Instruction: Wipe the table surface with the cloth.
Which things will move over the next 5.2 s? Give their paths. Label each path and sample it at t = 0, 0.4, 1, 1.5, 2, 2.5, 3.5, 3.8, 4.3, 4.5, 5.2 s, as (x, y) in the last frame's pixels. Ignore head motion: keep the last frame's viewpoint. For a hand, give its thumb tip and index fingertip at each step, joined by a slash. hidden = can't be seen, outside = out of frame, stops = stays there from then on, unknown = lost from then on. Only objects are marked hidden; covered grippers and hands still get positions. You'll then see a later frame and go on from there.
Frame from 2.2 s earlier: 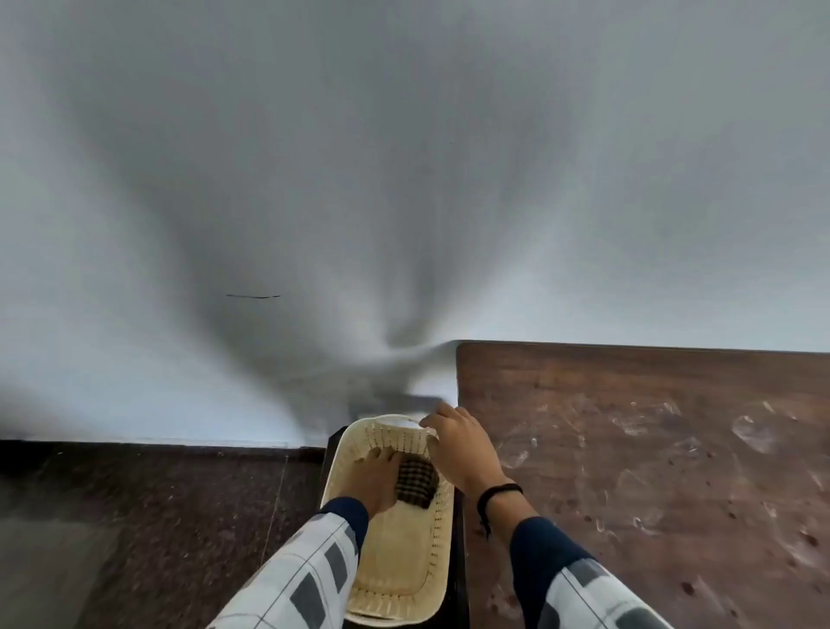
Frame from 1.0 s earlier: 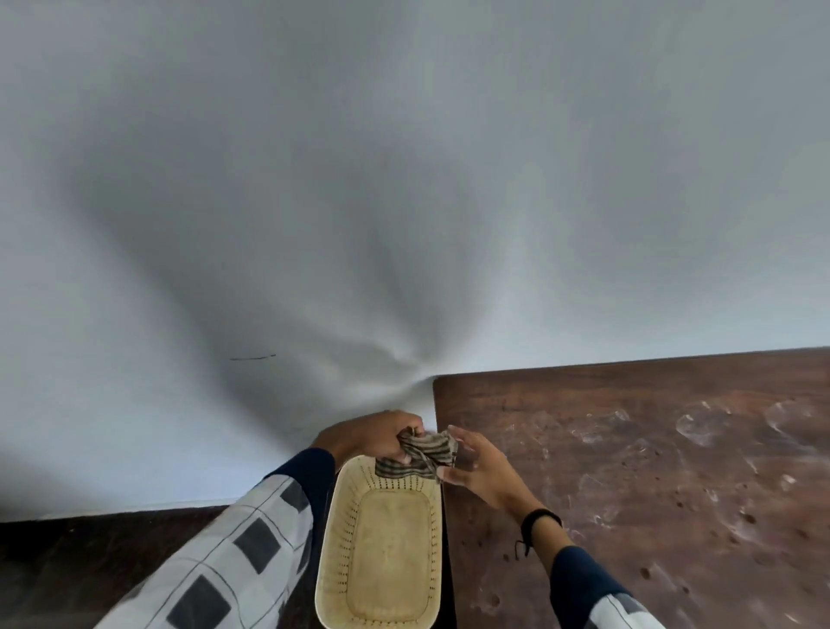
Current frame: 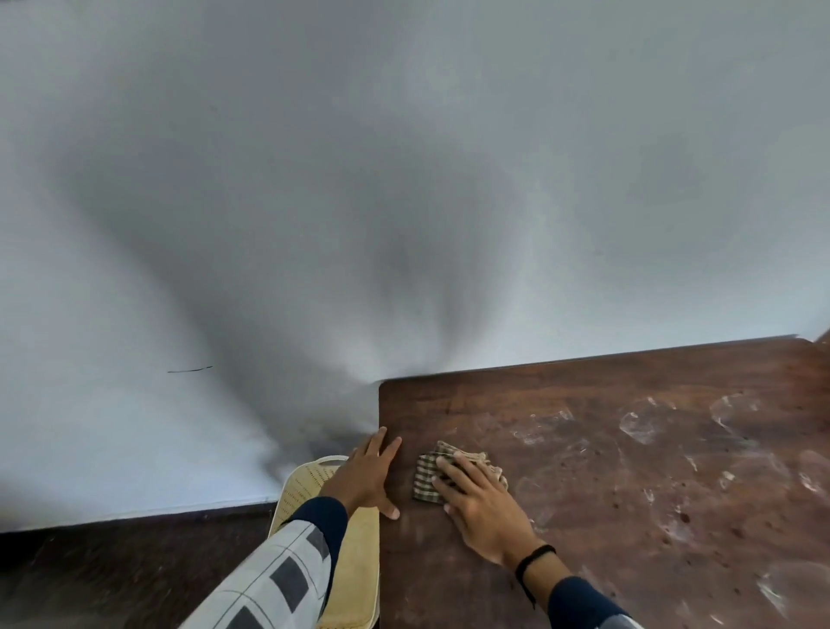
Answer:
brown checkered cloth: (447, 475) (438, 452) (426, 434) (416, 411) (413, 390) (408, 401) (434, 423) (447, 437) (432, 452) (436, 450) (416, 453)
left hand: (396, 515)/(396, 435) (395, 515)/(387, 423) (391, 516)/(389, 414) (389, 517)/(387, 415) (387, 515)/(385, 413) (385, 518)/(384, 414) (389, 518)/(386, 415) (391, 518)/(387, 416) (393, 461)/(406, 382) (377, 440)/(412, 382) (382, 438)/(414, 381)
right hand: (449, 510)/(437, 481) (440, 482)/(436, 458) (428, 456)/(421, 430) (417, 425)/(415, 404) (413, 401)/(415, 381) (409, 413)/(408, 394) (430, 437)/(432, 414) (443, 455)/(445, 432) (432, 469)/(437, 442) (432, 464)/(444, 438) (414, 469)/(423, 441)

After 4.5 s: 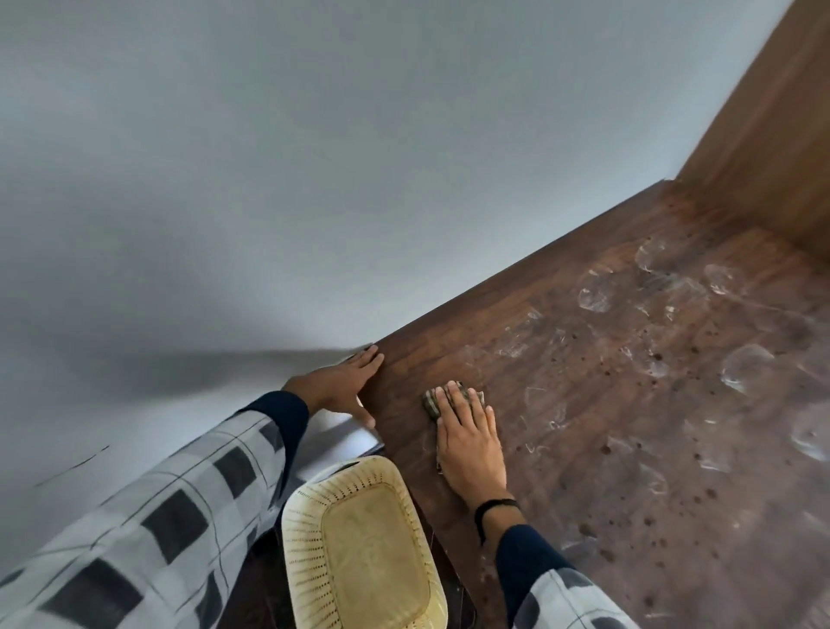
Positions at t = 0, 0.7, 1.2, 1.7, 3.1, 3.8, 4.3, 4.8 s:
brown checkered cloth: (441, 403) (423, 417) (404, 394) (418, 426) (436, 488) (452, 487) (455, 503) (485, 538)
left hand: (374, 424)/(380, 347) (376, 420)/(380, 345) (375, 419)/(393, 352) (375, 422)/(393, 356) (375, 423)/(393, 358) (376, 424)/(393, 357) (415, 483)/(438, 396) (417, 482)/(439, 395)
right hand: (445, 419)/(442, 387) (429, 433)/(423, 401) (407, 413)/(403, 381) (426, 442)/(419, 408) (448, 513)/(434, 475) (459, 511)/(456, 471) (458, 531)/(457, 488) (499, 566)/(486, 519)

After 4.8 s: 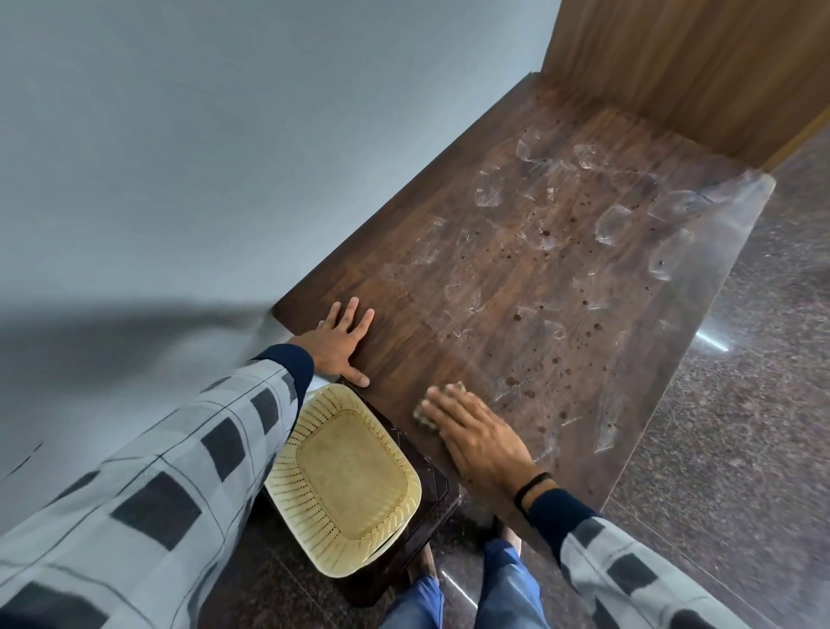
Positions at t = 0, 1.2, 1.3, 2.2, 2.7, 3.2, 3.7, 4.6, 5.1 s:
brown checkered cloth: (432, 411) (457, 410) (434, 435) (493, 450) (484, 482) (506, 465) (538, 464) (542, 478) (543, 431)
left hand: (366, 389)/(368, 313) (366, 388)/(367, 312) (365, 389)/(366, 313) (366, 388)/(368, 313) (365, 387)/(367, 314) (402, 396)/(392, 320) (480, 473)/(443, 376) stops
right hand: (448, 428)/(430, 397) (460, 431)/(461, 397) (444, 457)/(437, 420) (505, 470)/(495, 434) (494, 507)/(478, 471) (514, 489)/(508, 449) (551, 484)/(532, 447) (561, 494)/(531, 467) (560, 444)/(533, 415)

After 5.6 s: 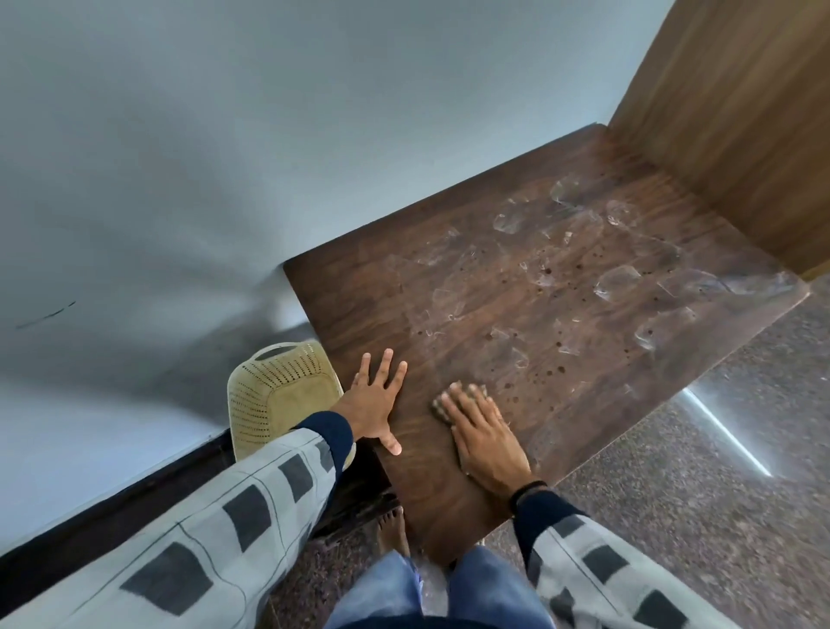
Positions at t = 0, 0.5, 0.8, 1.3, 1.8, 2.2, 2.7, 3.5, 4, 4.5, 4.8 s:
brown checkered cloth: (449, 407) (448, 386) (446, 408) (432, 377) (421, 357) (414, 348) (414, 341) (378, 279) (372, 243) (379, 240) (400, 264)
left hand: (395, 457)/(401, 364) (404, 418)/(377, 334) (386, 384)/(351, 312) (382, 385)/(352, 310) (383, 383)/(357, 300) (382, 384)/(356, 301) (384, 383)/(351, 301) stops
right hand: (457, 427)/(448, 395) (457, 407)/(449, 375) (460, 428)/(440, 399) (448, 384)/(423, 365) (434, 369)/(413, 346) (425, 362)/(407, 338) (430, 352)/(409, 329) (390, 287)/(376, 270) (385, 255)/(372, 235) (387, 249)/(379, 231) (412, 268)/(403, 253)

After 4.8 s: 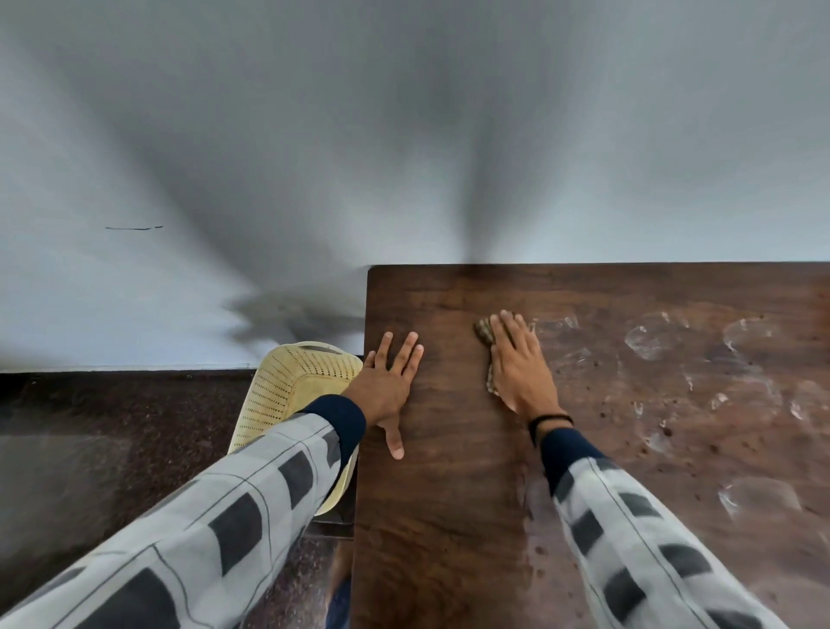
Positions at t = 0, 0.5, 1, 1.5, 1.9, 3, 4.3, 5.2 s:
brown checkered cloth: (490, 332) (482, 371) (501, 451) (508, 463) (494, 520) (505, 588) (579, 594) (542, 533)
left hand: (398, 458)/(416, 343) (399, 460)/(416, 344) (401, 463)/(415, 346) (407, 465)/(417, 346) (407, 465)/(417, 347) (453, 574)/(496, 450) stops
right hand: (500, 346)/(499, 320) (488, 390)/(486, 357) (514, 475)/(506, 433) (510, 490)/(514, 450) (498, 553)/(500, 505) (506, 622)/(510, 571) (584, 624)/(587, 573) (550, 564)/(543, 516)

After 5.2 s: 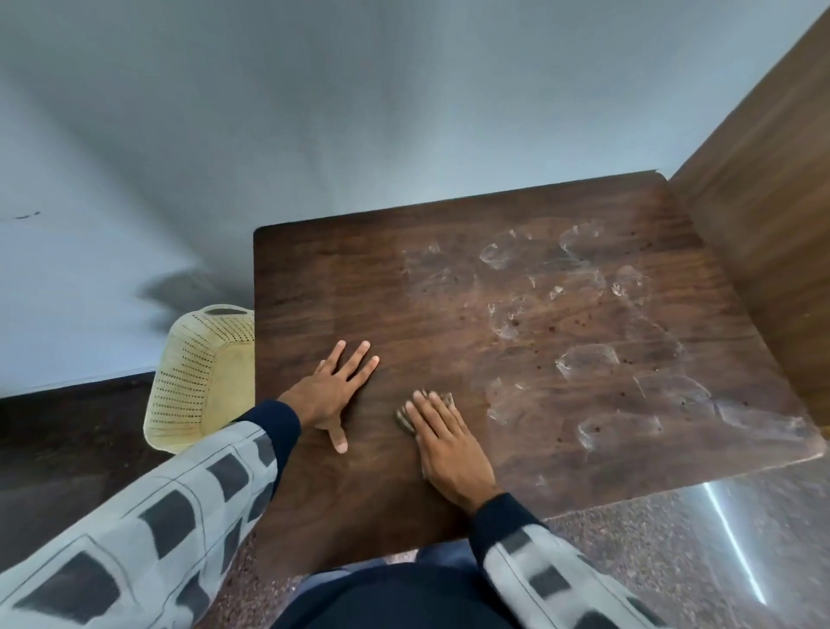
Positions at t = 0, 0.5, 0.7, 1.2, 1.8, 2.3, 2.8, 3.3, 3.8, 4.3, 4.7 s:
brown checkered cloth: (414, 416) (428, 382) (421, 364) (418, 364) (410, 296) (405, 296) (416, 251) (395, 238) (395, 243) (418, 241) (436, 266)
left hand: (339, 455)/(373, 357) (339, 454)/(374, 357) (341, 439)/(376, 352) (375, 345)/(364, 269) stops
right hand: (423, 439)/(413, 403) (441, 398)/(429, 366) (424, 379)/(422, 348) (428, 381)/(416, 351) (415, 310)/(413, 284) (414, 310)/(407, 283) (420, 262)/(419, 241) (399, 251)/(396, 229) (406, 254)/(398, 232) (426, 252)/(423, 231) (443, 280)/(439, 255)

